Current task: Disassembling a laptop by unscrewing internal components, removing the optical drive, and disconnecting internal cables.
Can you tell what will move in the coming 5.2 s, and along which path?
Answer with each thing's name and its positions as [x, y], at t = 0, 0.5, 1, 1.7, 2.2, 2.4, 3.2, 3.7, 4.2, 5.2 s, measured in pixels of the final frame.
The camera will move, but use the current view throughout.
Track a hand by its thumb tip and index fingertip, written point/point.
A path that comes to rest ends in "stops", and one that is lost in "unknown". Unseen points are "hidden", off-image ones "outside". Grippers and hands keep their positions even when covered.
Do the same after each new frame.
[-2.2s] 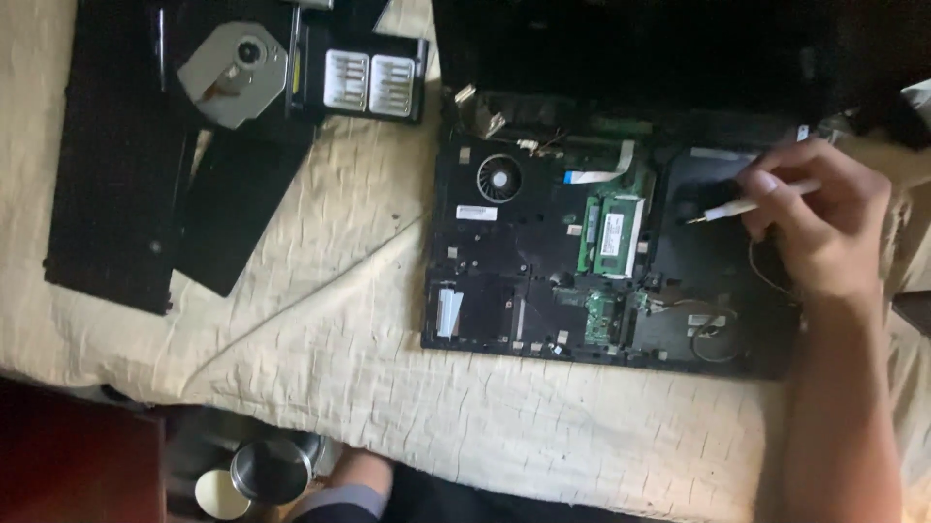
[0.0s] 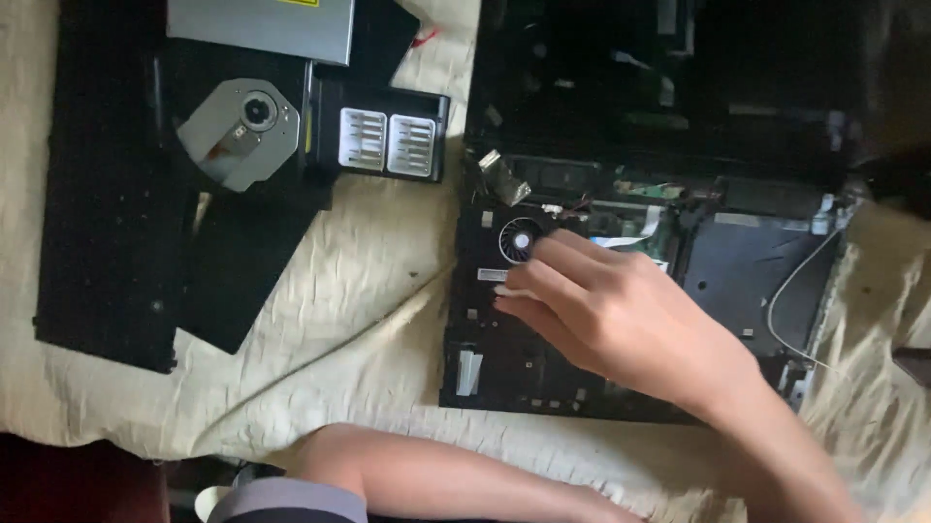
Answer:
white precision screwdriver: [512, 292] [510, 295] hidden hidden [500, 298] [491, 300] hidden hidden [480, 302] [481, 304]
right hand: [509, 296]/[526, 290] [515, 293]/[526, 286] [512, 290]/[517, 283] [505, 315]/[481, 303] [500, 298]/[498, 282] [492, 288]/[493, 278] [484, 305]/[459, 286] [496, 301]/[459, 276] [498, 307]/[472, 283] [481, 297]/[474, 277]

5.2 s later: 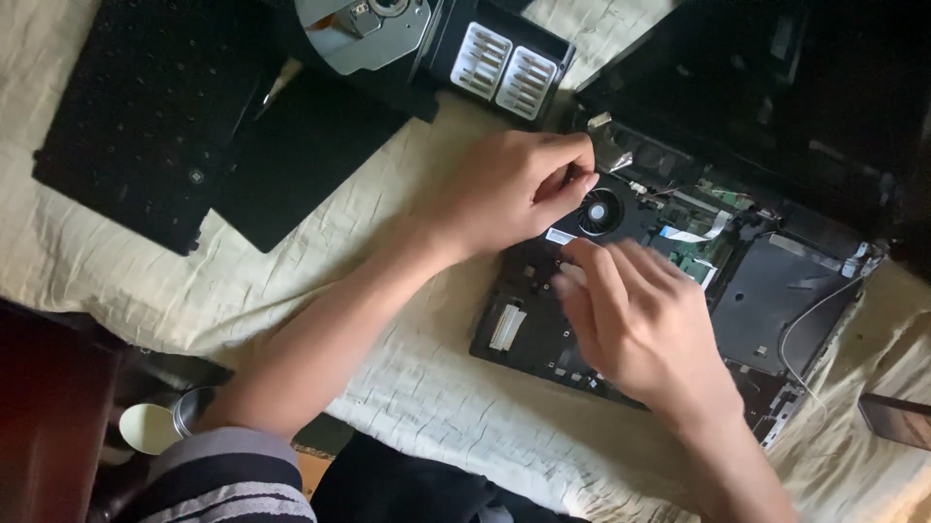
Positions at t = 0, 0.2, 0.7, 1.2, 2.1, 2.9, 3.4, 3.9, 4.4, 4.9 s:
white precision screwdriver: [572, 272] [572, 271] [571, 269] [578, 273] [577, 272] [570, 268] [574, 275] [569, 268] [560, 293] [558, 293]
right hand: [570, 265]/[573, 244] [574, 268]/[566, 253] [585, 277]/[568, 240] [571, 263]/[580, 239] [563, 261]/[579, 229] [597, 248]/[592, 236] [576, 275]/[582, 269] [585, 271]/[575, 251] [580, 286]/[571, 278] [591, 279]/[580, 271]

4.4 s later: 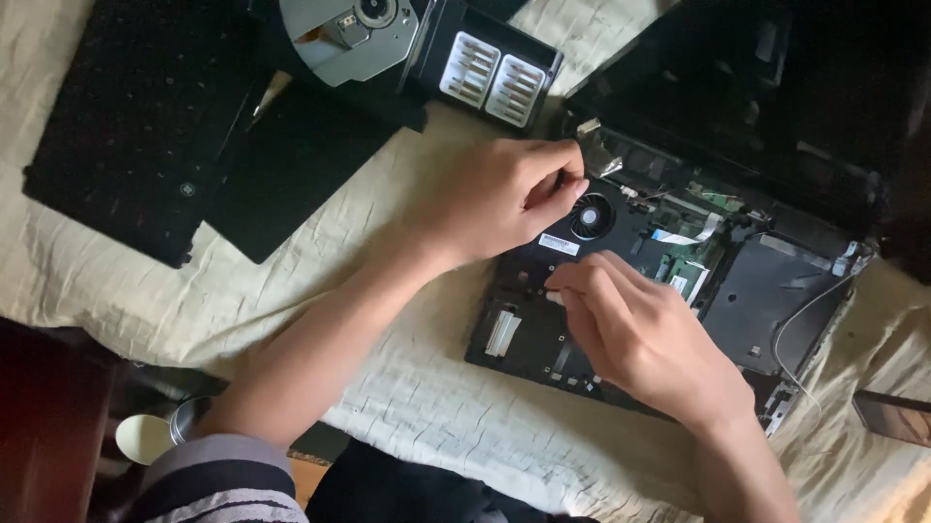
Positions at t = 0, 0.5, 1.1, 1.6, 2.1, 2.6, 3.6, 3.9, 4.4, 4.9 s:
right hand: [575, 289]/[565, 282] [585, 282]/[573, 275] [547, 286]/[559, 275] [524, 294]/[542, 286] [543, 300]/[537, 270] [530, 322]/[520, 283] [539, 320]/[528, 290] [535, 314]/[523, 278] [516, 305]/[554, 276] [538, 327]/[525, 292]

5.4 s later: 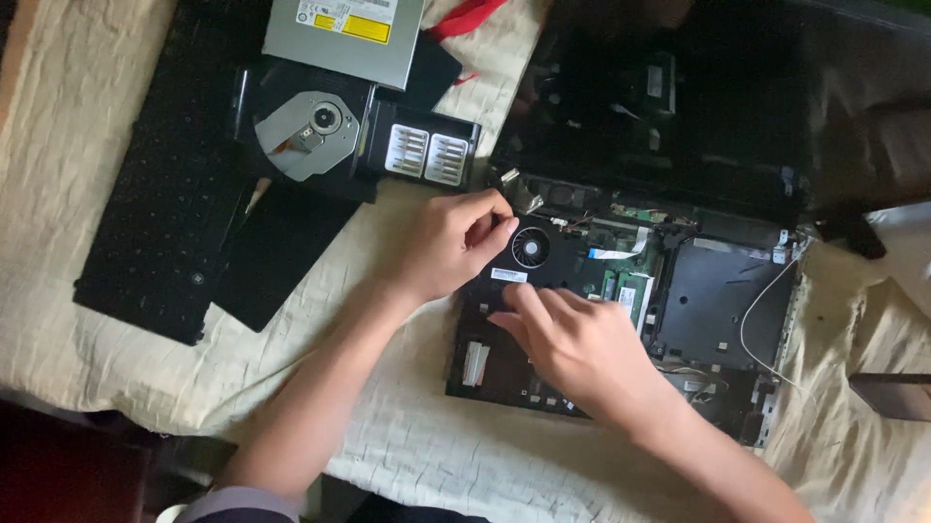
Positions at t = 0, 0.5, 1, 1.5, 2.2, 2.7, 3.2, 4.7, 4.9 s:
white precision screwdriver: hidden [507, 322] [551, 325] [554, 325] [558, 325] [553, 330] hidden hidden hidden
right hand: [511, 310]/[516, 303] [531, 333]/[511, 312] [567, 325]/[565, 322] [551, 332]/[539, 304] [574, 324]/[569, 313] [566, 332]/[564, 325] [565, 347]/[540, 316] [553, 322]/[557, 312] [572, 337]/[556, 321]

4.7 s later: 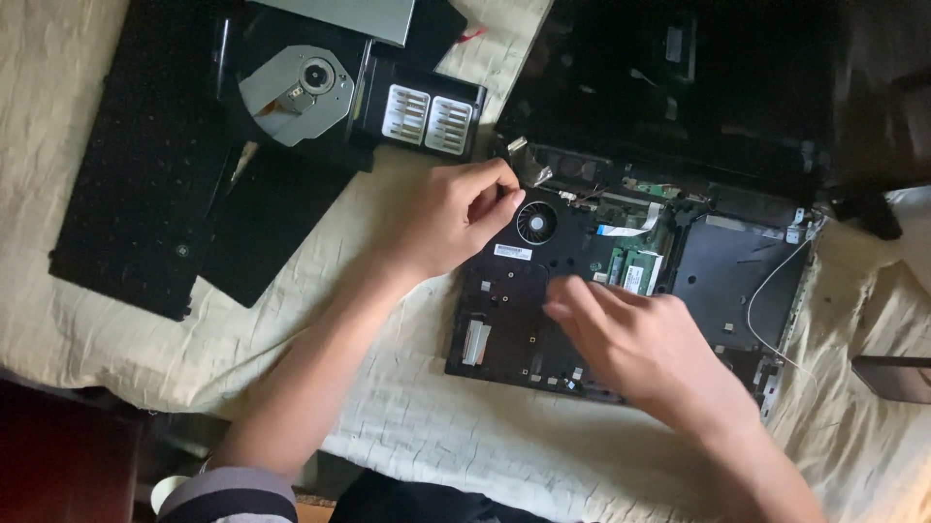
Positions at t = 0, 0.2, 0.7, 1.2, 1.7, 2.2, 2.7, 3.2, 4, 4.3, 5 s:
white precision screwdriver: hidden hidden hidden [560, 313] hidden hidden hidden hidden [583, 319] [582, 329] [573, 327]
left hand: [516, 202]/[512, 206] [516, 201]/[513, 205] [517, 201]/[512, 205] [515, 203]/[511, 207] [515, 199]/[510, 205] [516, 200]/[511, 206] [514, 202]/[512, 209] [548, 321]/[556, 302] [582, 333]/[585, 315] [562, 332]/[583, 328] [556, 325]/[561, 331]
right hand: [565, 303]/[571, 293] [585, 319]/[569, 302] [543, 322]/[560, 292] [566, 326]/[562, 304] [580, 332]/[546, 303] [580, 322]/[564, 296] [551, 296]/[589, 310] [540, 323]/[561, 284] [572, 310]/[609, 335] [623, 362]/[592, 324] [573, 343]/[590, 315]

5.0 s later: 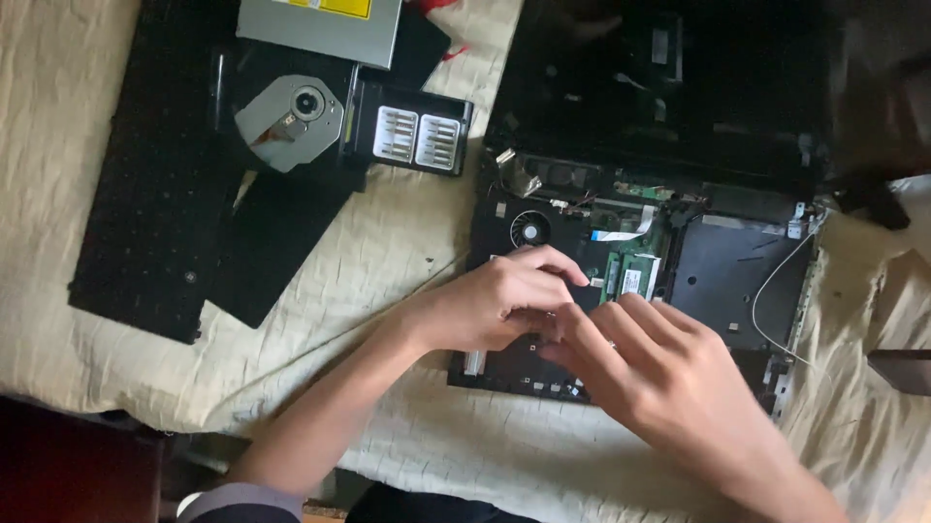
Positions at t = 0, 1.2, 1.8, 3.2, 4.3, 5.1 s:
white precision screwdriver: [559, 328] [563, 320] [573, 312] [560, 323] stops
left hand: [545, 327]/[548, 333] [554, 335]/[587, 312] [550, 338]/[581, 304] [548, 324]/[562, 317] [539, 319]/[568, 309] [557, 327]/[563, 323]
right hand: [558, 345]/[572, 315] [572, 338]/[590, 329] [565, 309]/[597, 315] [556, 347]/[567, 309] [557, 320]/[587, 322] [597, 342]/[584, 316]

